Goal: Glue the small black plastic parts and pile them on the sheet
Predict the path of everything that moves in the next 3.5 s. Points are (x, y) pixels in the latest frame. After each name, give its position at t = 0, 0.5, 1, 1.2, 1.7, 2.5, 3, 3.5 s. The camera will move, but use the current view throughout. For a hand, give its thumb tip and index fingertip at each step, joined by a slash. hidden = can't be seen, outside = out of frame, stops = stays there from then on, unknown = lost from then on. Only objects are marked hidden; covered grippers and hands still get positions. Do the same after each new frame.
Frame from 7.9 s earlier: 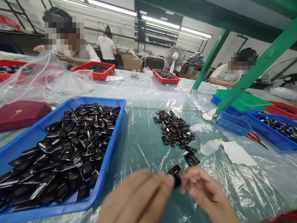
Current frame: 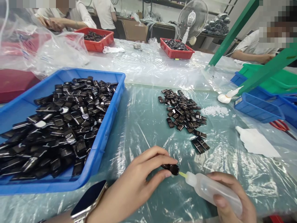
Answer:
small black plastic part: (171, 168) (172, 170) (153, 144) (141, 135) (151, 145) (167, 166) (171, 173) hidden
left hand: (167, 171)/(180, 167) (168, 171)/(182, 168) (150, 147)/(157, 139) (139, 138)/(146, 132) (152, 147)/(158, 138) (164, 169)/(181, 160) (164, 171)/(178, 166) (79, 125)/(46, 66)

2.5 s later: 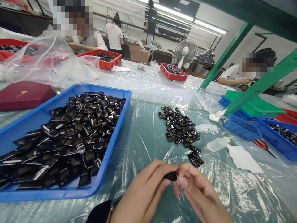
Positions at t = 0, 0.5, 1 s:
small black plastic part: (171, 176) (174, 183) hidden
left hand: (168, 179)/(183, 170) (169, 181)/(180, 177) (110, 136)/(113, 101)
right hand: (183, 174)/(181, 182) (182, 181)/(170, 167) (251, 161)/(248, 156)

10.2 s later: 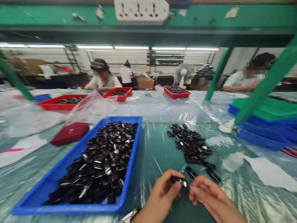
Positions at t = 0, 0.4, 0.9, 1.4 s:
small black plastic part: (179, 181) (183, 184) (161, 157) hidden
left hand: (185, 181)/(186, 180) (187, 183)/(190, 184) (155, 165)/(161, 151) (198, 172)/(191, 172)
right hand: (196, 186)/(194, 191) (193, 188)/(194, 192) (233, 189)/(227, 188) (232, 159)/(239, 150)

